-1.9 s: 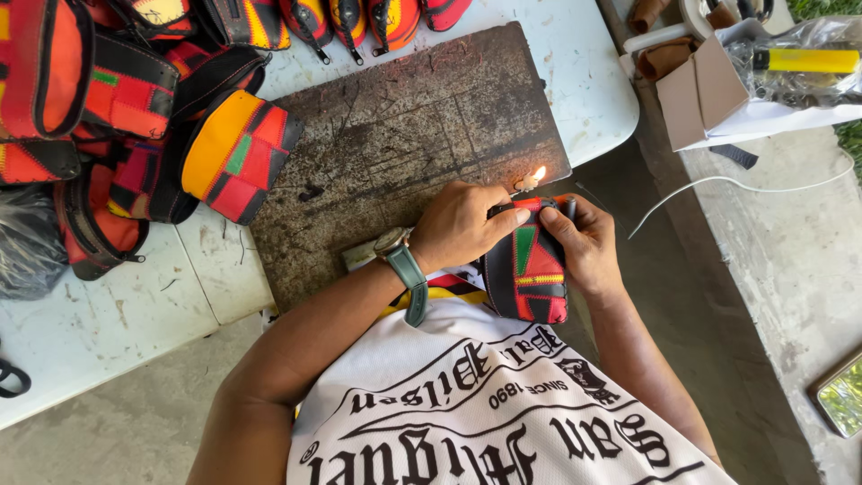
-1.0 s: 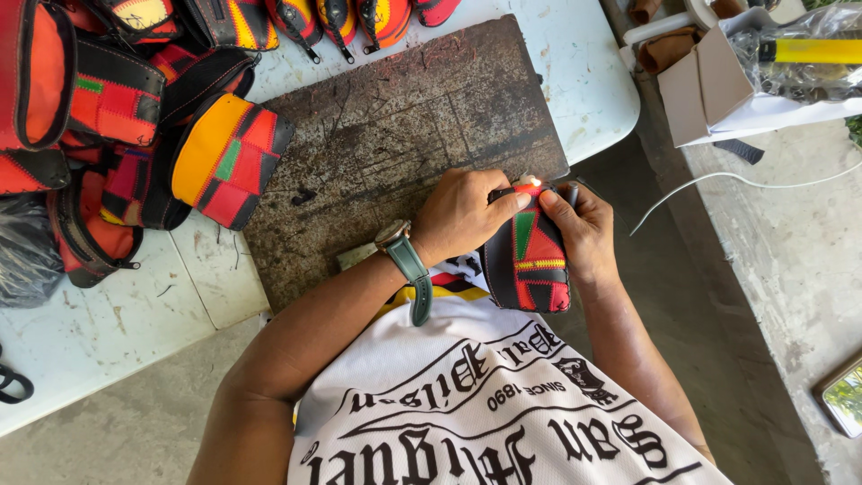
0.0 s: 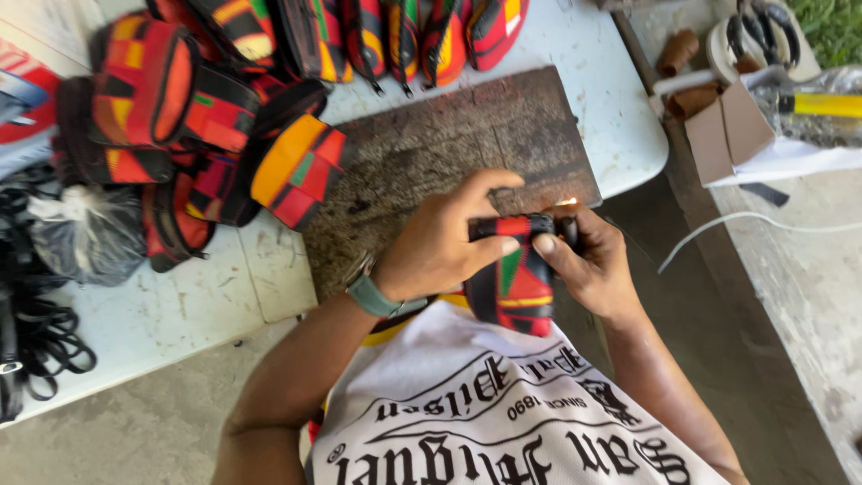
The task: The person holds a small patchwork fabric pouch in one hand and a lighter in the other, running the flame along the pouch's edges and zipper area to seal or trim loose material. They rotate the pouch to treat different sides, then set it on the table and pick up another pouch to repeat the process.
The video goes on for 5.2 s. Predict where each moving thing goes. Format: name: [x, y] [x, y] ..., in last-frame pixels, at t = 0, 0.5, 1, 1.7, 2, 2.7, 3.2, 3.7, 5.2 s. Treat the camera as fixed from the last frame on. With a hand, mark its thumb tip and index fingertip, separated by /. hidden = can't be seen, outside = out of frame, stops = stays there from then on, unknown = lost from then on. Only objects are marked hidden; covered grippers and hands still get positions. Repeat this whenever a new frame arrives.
patchwork pouch with green triangle and black band: [515, 276] [474, 220] [491, 250] [567, 261] [590, 265] [593, 262] [592, 267] [572, 274] [526, 279]
slim dark lighter: [568, 230] hidden hidden [633, 262] hidden hidden hidden [625, 261] [602, 264]
left hand: [506, 239]/[507, 176] [440, 218]/[415, 139] [456, 226]/[452, 203] [537, 232]/[523, 218] [566, 233]/[552, 218] [567, 225]/[553, 221] [562, 248]/[559, 216] [564, 264]/[553, 242] unknown
right hand: [543, 242]/[542, 221] [528, 251]/[528, 223] [551, 256]/[547, 234] [601, 270]/[605, 259] [629, 265]/[631, 263] [639, 252]/[635, 250] [629, 273]/[632, 263] [600, 269]/[598, 249] [569, 277]/[574, 255]

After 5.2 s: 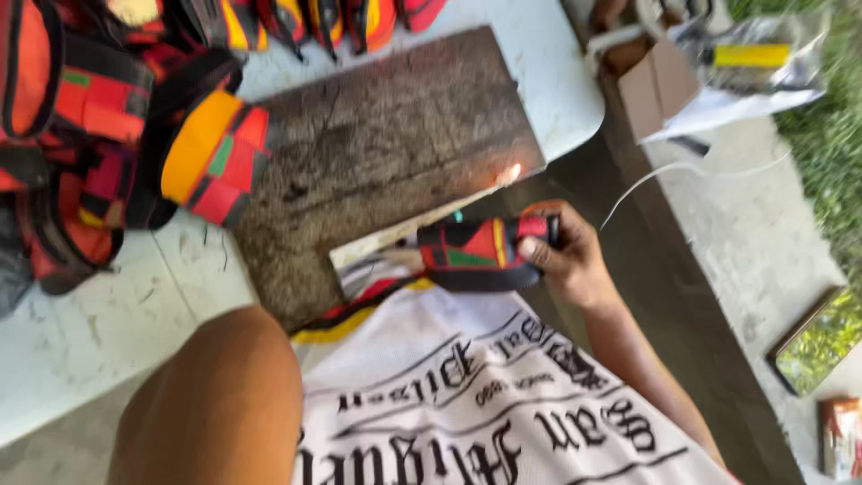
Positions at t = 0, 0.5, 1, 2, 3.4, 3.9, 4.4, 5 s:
patchwork pouch with green triangle and black band: [482, 252] [484, 258] [488, 246] [521, 243] [517, 221] [516, 238] [505, 235] [503, 231]
slim dark lighter: [554, 229] [553, 236] [563, 231] [577, 231] [575, 184] [586, 205] [567, 194] [560, 181]
right hand: [524, 246]/[526, 223] [525, 249]/[528, 227] [534, 244]/[540, 217] [541, 252]/[549, 217] [536, 193]/[548, 191] [556, 218]/[560, 197] [534, 198]/[536, 195] [533, 187]/[534, 186]

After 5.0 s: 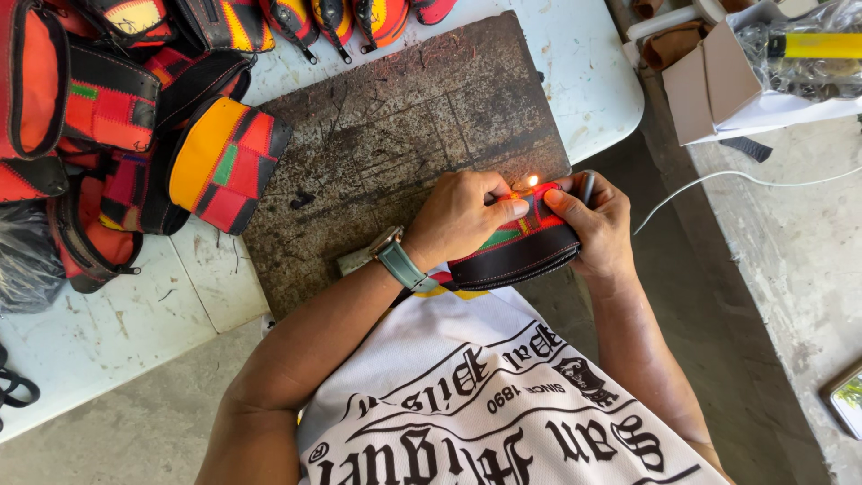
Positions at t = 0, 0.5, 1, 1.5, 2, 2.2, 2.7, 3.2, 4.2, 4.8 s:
patchwork pouch with green triangle and black band: [519, 240] [515, 250] [463, 275] [452, 286] [416, 208] [429, 213] [417, 187] [388, 203] [584, 0] [571, 18]
patchwork pouch with wide yellow band: [228, 163] [228, 163] [228, 163] [228, 163] [228, 163] [228, 163] [228, 163] [228, 163] [228, 163] [253, 149]
slim dark lighter: [586, 187] [596, 230] [565, 229] [548, 238] hidden hidden hidden [452, 204] hidden hidden
left hand: [526, 205]/[508, 204] [515, 234]/[492, 216] [470, 275]/[479, 199] [457, 253]/[451, 218] [388, 188]/[395, 108] [415, 232]/[409, 101] [407, 197]/[382, 105] [349, 217]/[377, 123] [473, 283]/[477, 223] [264, 195]/[185, 153]
right hand: [555, 192]/[557, 191] [564, 251]/[568, 208] [528, 257]/[532, 215] [510, 258]/[512, 229] [453, 198]/[438, 159] [454, 188]/[429, 159] [454, 175]/[431, 164] [425, 204]/[425, 187] [584, 49]/[592, 36] [582, 94]/[594, 72]

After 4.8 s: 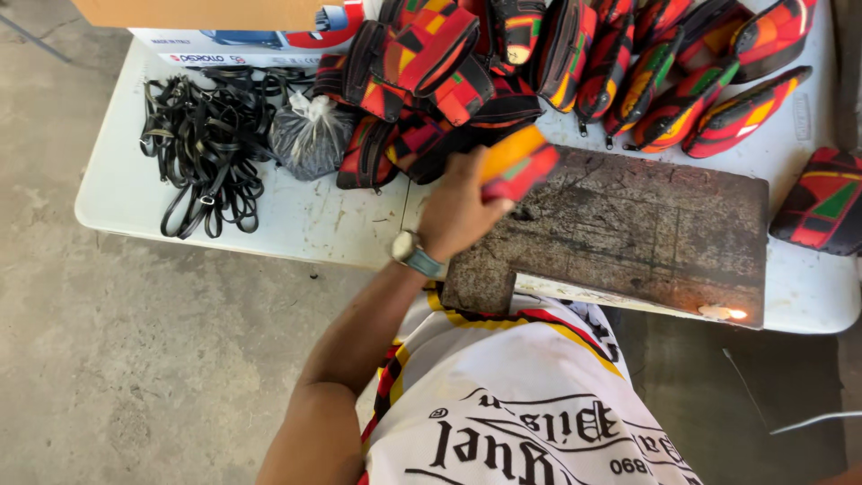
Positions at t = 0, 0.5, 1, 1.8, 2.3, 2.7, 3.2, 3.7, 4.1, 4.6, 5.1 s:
patchwork pouch with wide yellow band: [516, 164] [543, 176] stops
patchwork pouch with red band and yellow patches: [428, 47] [428, 47] [452, 34] [535, 176] [643, 346] [658, 376] [669, 371] [676, 366] [685, 369] [665, 335] [680, 336]
slim dark lighter: hidden [661, 298] [632, 307] [658, 254] [719, 350] [723, 370] [735, 368] [739, 363] [731, 384] [736, 384] [732, 399]
left hand: [509, 196]/[485, 142] [312, 34]/[307, 32] [452, 75]/[427, 10] [529, 208]/[539, 134] [664, 328]/[671, 256] [687, 339]/[673, 319] [704, 331]/[687, 316] [718, 326]/[697, 311] [713, 358]/[716, 334] [653, 367]/[674, 358] [638, 332]/[653, 315]
right hand: [817, 270]/[835, 260] [623, 296]/[625, 272] [598, 304]/[602, 285] [603, 249]/[625, 211] [676, 350]/[682, 317] [688, 351]/[688, 347] [704, 348]/[703, 354] [706, 343]/[706, 350] [699, 368]/[698, 357] [670, 366]/[705, 343] [649, 385]/[704, 362]

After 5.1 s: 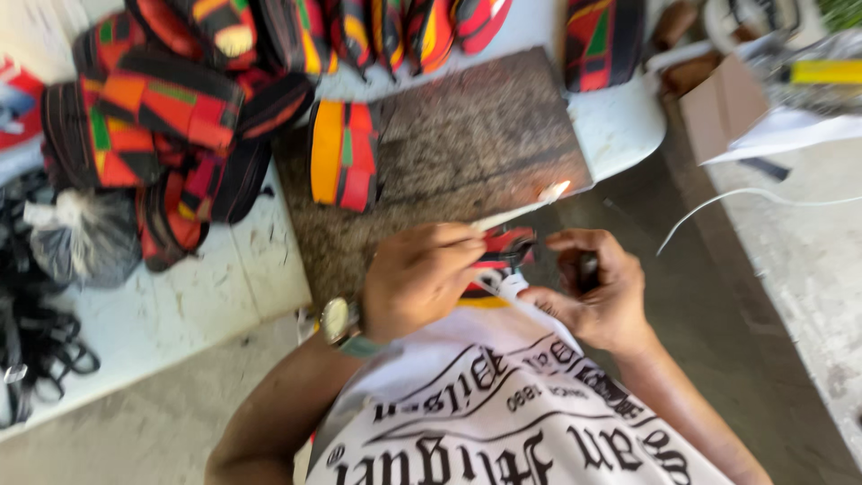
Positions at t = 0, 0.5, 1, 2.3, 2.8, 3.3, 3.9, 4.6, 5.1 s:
patchwork pouch with red band and yellow patches: [498, 256] [470, 245] [557, 148] [556, 40] stops
patchwork pouch with green strip and black zipper panel: [296, 36] [296, 36] [296, 36] [282, 13] [315, 121] [312, 167] [405, 239] [513, 277] [548, 268]
slim dark lighter: [587, 269] hidden hidden [555, 105] [408, 91] [394, 113] [500, 193] [588, 259] [615, 251]
left hand: [474, 266]/[472, 247] [475, 313]/[437, 178] [513, 155]/[519, 150] outside [320, 127]/[257, 41] [335, 164]/[276, 73] [386, 222]/[385, 143] [513, 232]/[514, 212] [557, 241]/[545, 242]
right hand: [523, 296]/[555, 249] [503, 294]/[518, 238] [690, 111]/[719, 83] [508, 110]/[510, 77] [358, 106]/[355, 45] [351, 117]/[344, 92] [455, 239]/[461, 145] [542, 265]/[541, 246] [569, 248]/[573, 247]

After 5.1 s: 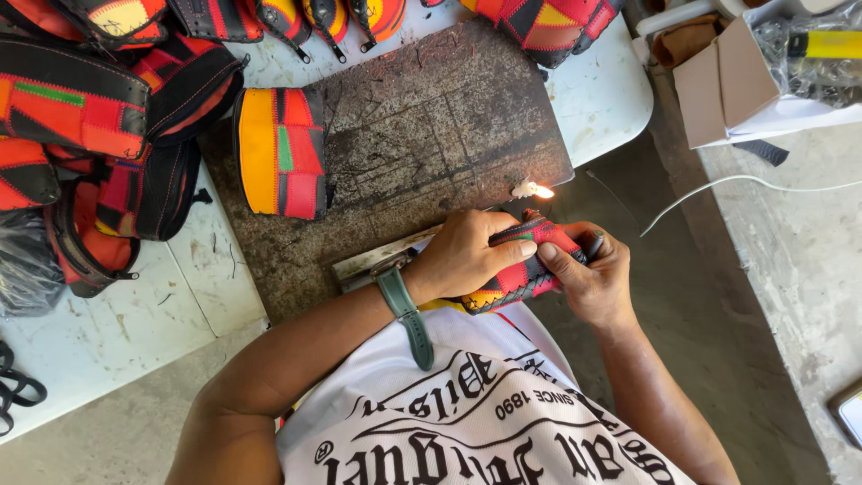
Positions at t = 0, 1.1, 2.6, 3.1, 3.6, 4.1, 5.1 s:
patchwork pouch with green strip and black zipper panel: [523, 265] [524, 248] [550, 255] [553, 251] [548, 283] [542, 260] [522, 271]
slim dark lighter: [594, 248] [596, 240] [610, 199] [613, 195] [610, 237] [603, 220] [609, 252]
left hand: [531, 248]/[519, 244] [536, 230]/[524, 218] [530, 219]/[522, 213] [531, 219]/[524, 213] [526, 258]/[522, 246] [529, 232]/[519, 228] [496, 267]/[490, 254]
right hand: [545, 246]/[549, 242] [553, 234]/[553, 228] [574, 209]/[572, 201] [574, 206]/[572, 199] [582, 238]/[565, 229] [579, 216]/[561, 216] [556, 271]/[556, 235]

